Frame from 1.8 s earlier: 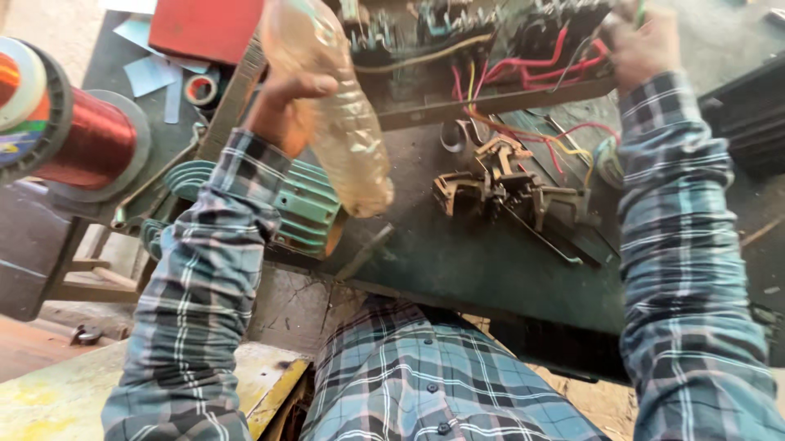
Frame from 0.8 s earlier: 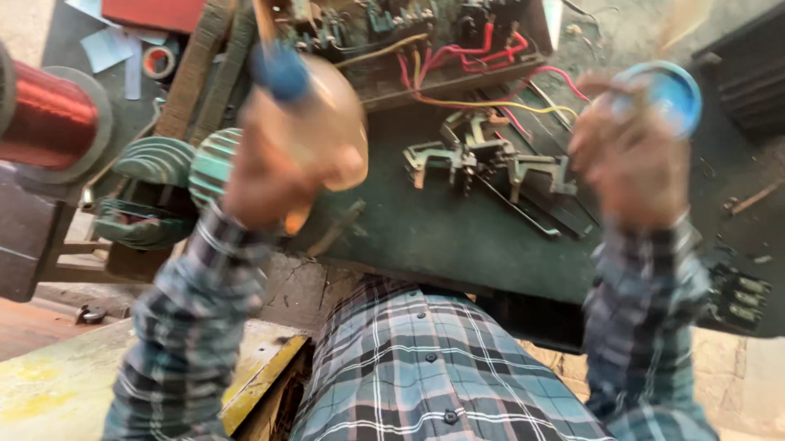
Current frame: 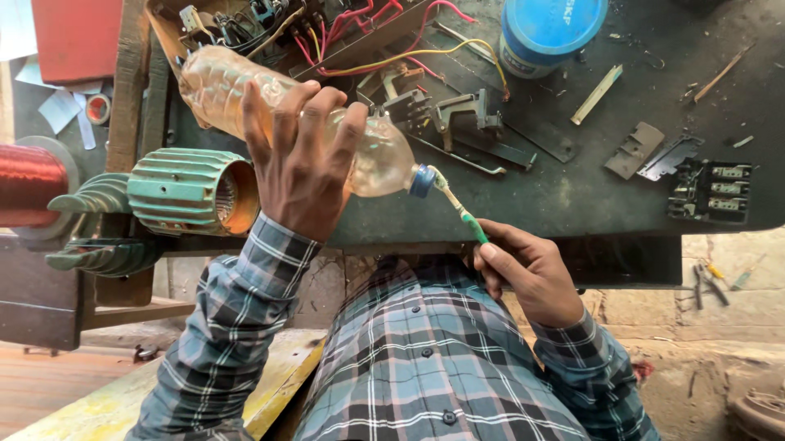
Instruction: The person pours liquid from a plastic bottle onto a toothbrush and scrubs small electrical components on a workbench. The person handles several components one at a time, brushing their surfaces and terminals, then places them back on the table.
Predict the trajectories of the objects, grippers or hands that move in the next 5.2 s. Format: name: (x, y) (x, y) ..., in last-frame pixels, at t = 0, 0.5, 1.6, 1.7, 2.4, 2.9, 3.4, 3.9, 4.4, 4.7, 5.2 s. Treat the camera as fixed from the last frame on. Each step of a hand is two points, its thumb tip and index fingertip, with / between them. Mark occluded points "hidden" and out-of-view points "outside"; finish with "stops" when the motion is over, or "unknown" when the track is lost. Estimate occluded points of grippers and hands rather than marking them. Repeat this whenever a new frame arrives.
clear plastic bottle with blue cap: (300, 125) (302, 123) (309, 142) (345, 163) (277, 153) stops
green and white toothbrush: (472, 224) (480, 253) (476, 248) (477, 245) (507, 234) (520, 247) (536, 244) (531, 241) (530, 240) (533, 239) (533, 232)
black contact block with metal bracket: (372, 120) (372, 120) (372, 120) (372, 120) (372, 120) (372, 120) (372, 120) (373, 115) (392, 157) (401, 183) (432, 231)
left hand: (342, 146)/(357, 109) (363, 147)/(371, 127) (359, 160)/(368, 128) (364, 184)/(335, 128) (319, 203)/(239, 159) (370, 126)/(344, 70) (381, 133)/(358, 78) (380, 140)/(374, 108) (378, 171)/(374, 153) (393, 207)/(363, 156) (425, 253)/(418, 203)
right hand: (488, 250)/(474, 223) (489, 266)/(460, 231) (500, 271)/(470, 237) (505, 275)/(477, 236) (529, 267)/(506, 228) (537, 274)/(511, 232) (551, 267)/(524, 225) (550, 265)/(522, 226) (548, 265)/(523, 226) (551, 268)/(528, 229) (515, 268)/(510, 243)

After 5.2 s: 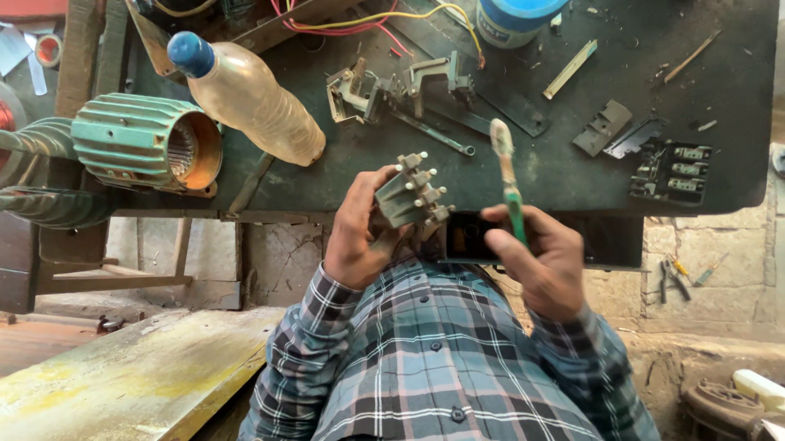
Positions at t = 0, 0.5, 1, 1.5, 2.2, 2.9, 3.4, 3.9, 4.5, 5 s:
green and white toothbrush: (514, 202) (446, 204) (394, 216) (406, 243) (409, 242) (398, 246) (387, 253) (407, 240) (392, 238) (458, 251)
black contact block with metal bracket: (411, 196) (373, 225) (293, 227) (309, 203) (311, 181) (326, 181) (334, 182) (317, 179) (313, 229) (260, 219)
left hand: (404, 222)/(397, 167) (371, 244)/(362, 184) (338, 238)/(312, 183) (345, 225)/(332, 181) (356, 209)/(347, 185) (355, 205)/(347, 181) (367, 215)/(357, 191) (363, 215)/(354, 185) (349, 265)/(363, 240) (320, 260)/(331, 201)
right hand: (494, 238)/(490, 215) (411, 246)/(424, 214) (351, 254)/(373, 225) (407, 266)/(418, 221) (415, 250)/(414, 202) (414, 268)/(409, 222) (397, 278)/(403, 250) (425, 272)/(429, 249) (432, 232)/(429, 221) (465, 257)/(470, 240)

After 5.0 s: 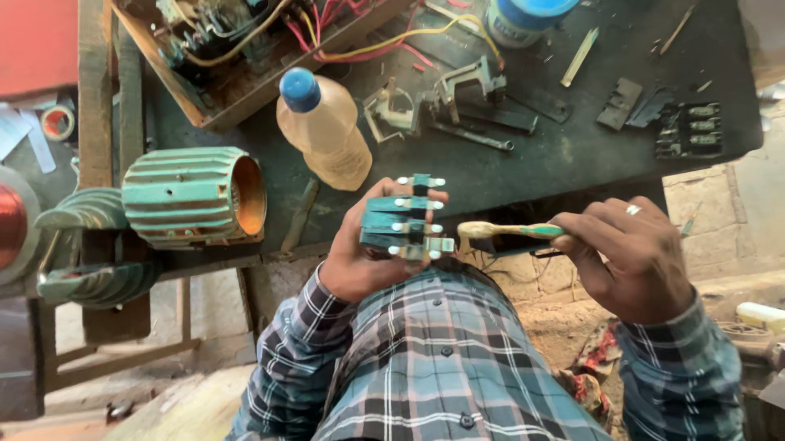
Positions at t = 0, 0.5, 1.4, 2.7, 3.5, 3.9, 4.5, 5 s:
green and white toothbrush: (542, 230) (501, 245) (510, 251) (572, 205) (525, 242) (534, 227) (504, 228) (532, 237)
black contact block with metal bracket: (405, 222) (442, 228) (455, 241) (435, 271) (439, 215) (424, 203) (425, 194) (416, 181)
left hand: (430, 260)/(429, 202) (446, 267)/(450, 203) (454, 284)/(456, 232) (450, 293)/(460, 276) (441, 251)/(453, 220) (437, 231)/(447, 200) (440, 212)/(422, 193) (442, 204)/(421, 186)
right hand: (551, 234)/(552, 217) (528, 252)/(534, 239) (543, 256)/(546, 247) (558, 209)/(579, 201) (544, 247)/(563, 229) (542, 236)/(559, 223) (520, 249)/(532, 224) (542, 258)/(554, 238)

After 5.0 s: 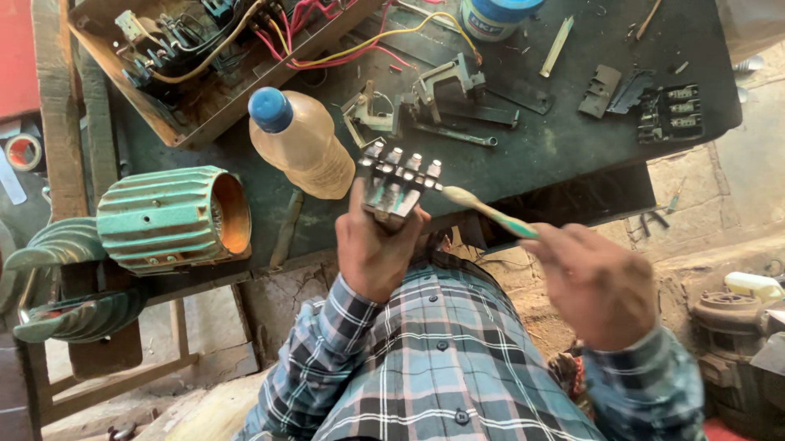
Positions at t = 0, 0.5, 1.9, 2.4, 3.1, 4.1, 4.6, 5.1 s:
clear plastic bottle with blue cap: (300, 143) (300, 143) (300, 143) (300, 143) (300, 143) (256, 113) (240, 88) (233, 87)
green and white toothbrush: (518, 228) (505, 224) (532, 246) (528, 262) (580, 220) (472, 236) (457, 231) (452, 227)
black contact block with metal bracket: (396, 184) (423, 180) (442, 290) (452, 312) (445, 161) stops
left hand: (425, 204)/(402, 188) (442, 210)/(424, 190) (434, 305)/(431, 278) (441, 328)/(465, 293) (416, 192)/(410, 163) (318, 132)/(332, 112) (324, 119)/(342, 104) (333, 118)/(345, 107)
right hand: (529, 249)/(539, 227) (507, 238)/(515, 210) (551, 259)/(536, 251) (547, 270)/(531, 250) (579, 231)/(568, 219) (494, 252)/(449, 227) (477, 240)/(430, 226) (475, 236)/(428, 224)

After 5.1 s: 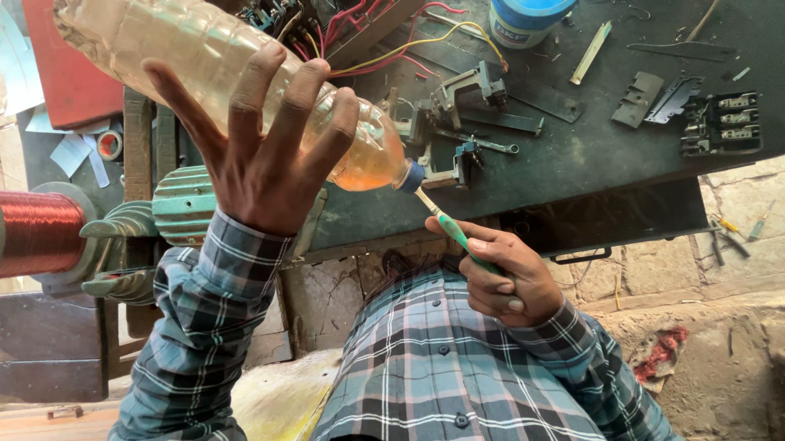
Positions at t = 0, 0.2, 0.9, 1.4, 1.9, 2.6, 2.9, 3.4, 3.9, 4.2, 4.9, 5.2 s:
clear plastic bottle with blue cap: (235, 88) (233, 91) (309, 123) (400, 78) stops
green and white toothbrush: (454, 230) (454, 230) (493, 204) (527, 199) (535, 215) (528, 201) (460, 207) (453, 190) (451, 208) (419, 193) (411, 244) (430, 235)
black contact block with metal bracket: (408, 123) (408, 123) (408, 123) (408, 123) (405, 120) (385, 158) (374, 170) (382, 183) (364, 177) (384, 176) (361, 174) (349, 176)
left hand: (334, 118)/(341, 108) (331, 121)/(342, 109) (350, 143)/(309, 97) (326, 175)/(303, 164) (397, 130)/(399, 122) (412, 170)/(401, 141) (398, 170)/(385, 156) (408, 191)/(392, 182) (387, 170)/(368, 151) (404, 178)/(385, 162) (377, 169)/(359, 166) (374, 176)/(368, 165)
right hand: (474, 240)/(431, 225) (475, 240)/(432, 225) (517, 225)/(471, 196) (551, 219)/(504, 189) (556, 233)/(512, 202) (536, 231)/(530, 186) (477, 231)/(464, 183) (474, 224)/(460, 180) (465, 234)/(453, 185) (448, 232)/(432, 182) (420, 249)/(426, 231) (442, 251)/(442, 233)

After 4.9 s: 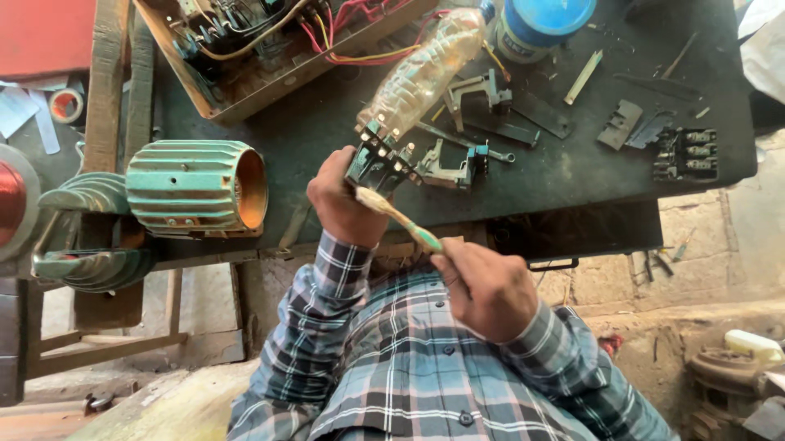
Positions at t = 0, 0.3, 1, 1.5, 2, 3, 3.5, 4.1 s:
green and white toothbrush: (427, 238) (444, 229) (468, 202) (476, 226) (526, 209) (488, 233) (507, 238) (517, 229)
black contact block with metal bracket: (380, 162) (372, 163) (382, 230) (424, 216) (397, 204) (426, 218) (411, 217) (398, 224)
left hand: (391, 159)/(373, 154) (392, 166)/(385, 154) (409, 268)/(412, 267) (408, 253)/(433, 199) (401, 244)/(423, 191) (409, 253)/(418, 187) (402, 252)/(426, 194) (393, 264)/(414, 214)
right hand: (436, 243)/(443, 225) (456, 246)/(456, 228) (499, 197)/(488, 203) (495, 230)/(513, 228) (508, 202)/(519, 215) (500, 239)/(517, 235) (497, 237)/(514, 233) (521, 233)/(530, 234)

